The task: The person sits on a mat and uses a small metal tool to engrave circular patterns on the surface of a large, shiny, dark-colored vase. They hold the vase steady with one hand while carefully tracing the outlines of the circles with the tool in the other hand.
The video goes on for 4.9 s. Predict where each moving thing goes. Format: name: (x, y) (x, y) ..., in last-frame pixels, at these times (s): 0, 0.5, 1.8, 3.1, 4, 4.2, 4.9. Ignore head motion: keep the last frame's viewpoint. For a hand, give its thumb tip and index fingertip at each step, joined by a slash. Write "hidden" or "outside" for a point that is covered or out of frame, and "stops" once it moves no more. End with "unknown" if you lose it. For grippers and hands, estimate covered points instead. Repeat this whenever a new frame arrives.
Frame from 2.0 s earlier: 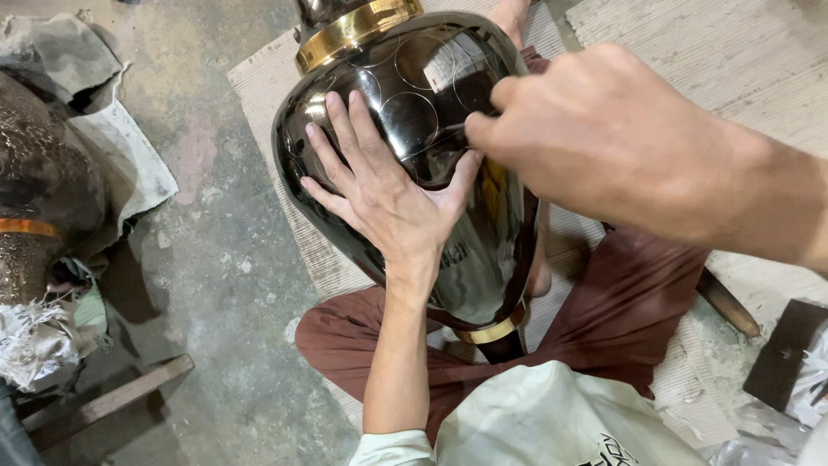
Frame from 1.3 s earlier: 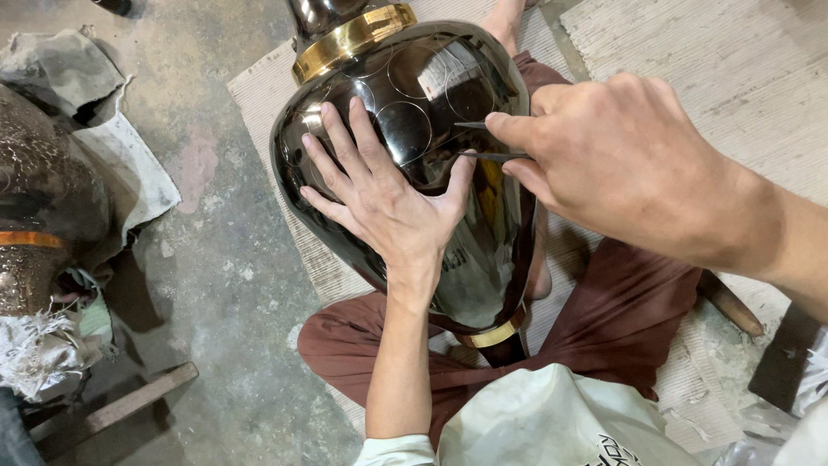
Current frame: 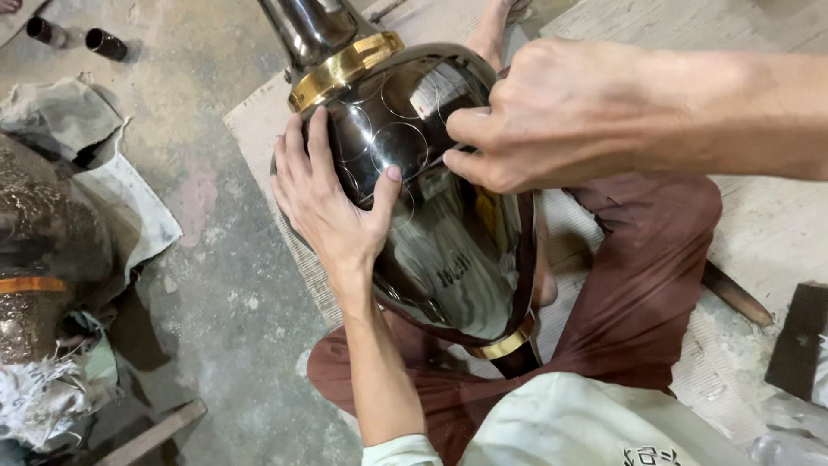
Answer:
two-pronged metal divider compass: (453, 148) hidden (499, 136) (515, 171) (556, 59) (532, 56) (585, 88)
left hand: (401, 165)/(318, 109) (408, 167)/(325, 108) (447, 145)/(399, 73) (402, 139)/(361, 66) (311, 223)/(282, 198) (305, 228)/(287, 198) (305, 219)/(280, 189)
right hand: (505, 137)/(468, 125) (555, 119)/(489, 105) (514, 126)/(496, 132) (560, 180)/(515, 145) (525, 74)/(521, 71) (514, 54)/(502, 57) (572, 129)/(562, 94)

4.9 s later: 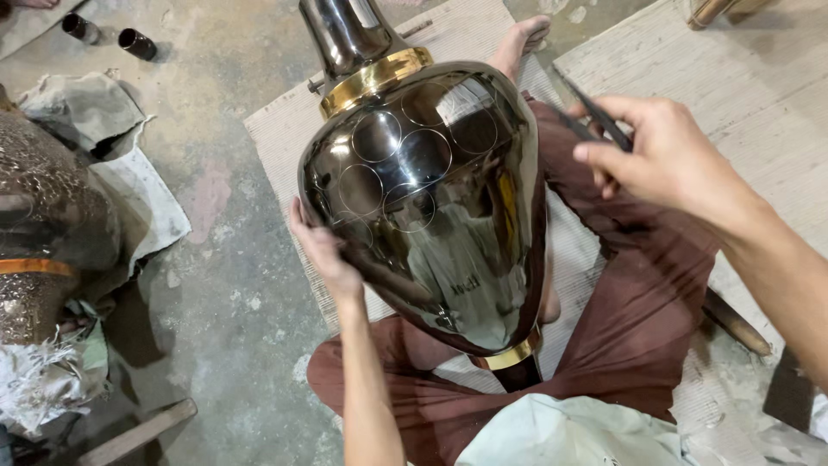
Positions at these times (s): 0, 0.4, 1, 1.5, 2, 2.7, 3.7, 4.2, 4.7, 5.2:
two-pronged metal divider compass: (595, 116) (541, 168) (529, 167) (527, 164) (488, 164) (489, 166) (465, 167) (468, 161) (500, 156) (533, 169)
left hand: (317, 222)/(294, 193) (489, 179)/(387, 110) (489, 180)/(384, 123) (488, 179)/(382, 123) (488, 180)/(382, 123) (486, 180)/(382, 121) (475, 189)/(384, 119) (480, 184)/(385, 120) (494, 175)/(389, 106) (534, 195)/(469, 112)
right hand: (581, 153)/(572, 121) (545, 190)/(528, 150) (538, 190)/(527, 154) (537, 184)/(527, 147) (530, 152)/(500, 144) (536, 163)/(514, 149) (513, 160)/(491, 144) (530, 148)/(505, 127) (529, 156)/(538, 138) (510, 145)/(563, 175)

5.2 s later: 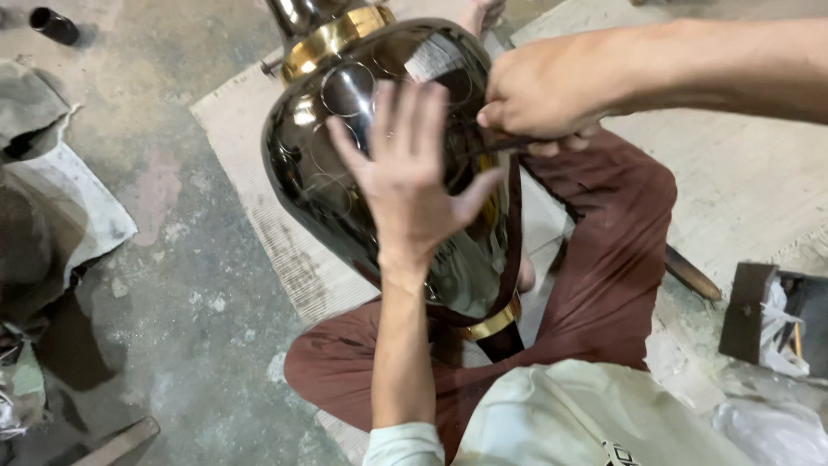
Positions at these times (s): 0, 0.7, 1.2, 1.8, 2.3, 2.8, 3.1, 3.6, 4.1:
large glossy dark vase with gold bands: (406, 158) (410, 159) (407, 160) (408, 160) (407, 160) (408, 171) (403, 174) (398, 177) (403, 166)
two-pronged metal divider compass: (502, 138) (478, 126) (470, 147) (487, 161) (515, 115) (540, 74) (502, 61) (512, 73) (511, 140)
left hand: (504, 165)/(436, 82) (405, 119)/(371, 38) (386, 123)/(376, 44) (324, 119)/(317, 70) (321, 133)/(319, 77) (299, 226)/(266, 208) (280, 231)/(267, 206) (261, 223)/(291, 197) (459, 158)/(366, 90)
right hand: (478, 115)/(531, 143) (495, 106)/(479, 103) (519, 174)/(471, 148) (548, 164)/(492, 131) (536, 138)/(491, 132) (512, 95)/(524, 93) (487, 59)/(478, 76) (500, 85)/(510, 114) (521, 161)/(521, 123)

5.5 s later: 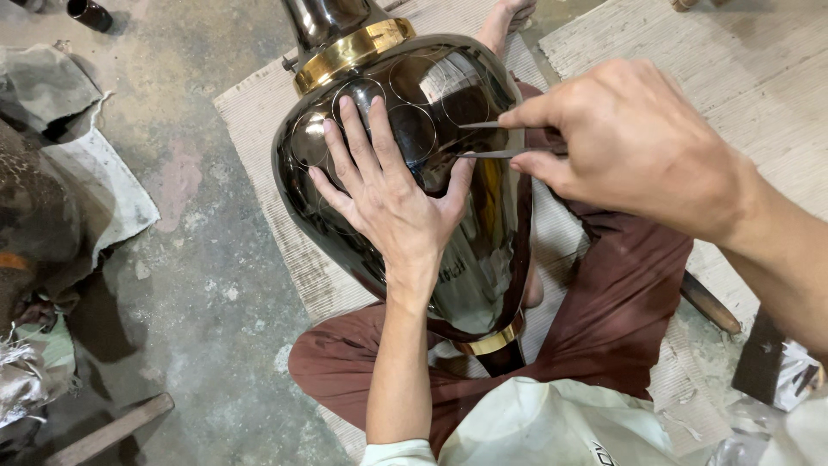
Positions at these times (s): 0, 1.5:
two-pronged metal divider compass: (515, 140) (476, 140)
right hand: (518, 157)/(505, 119) (530, 124)/(494, 124)

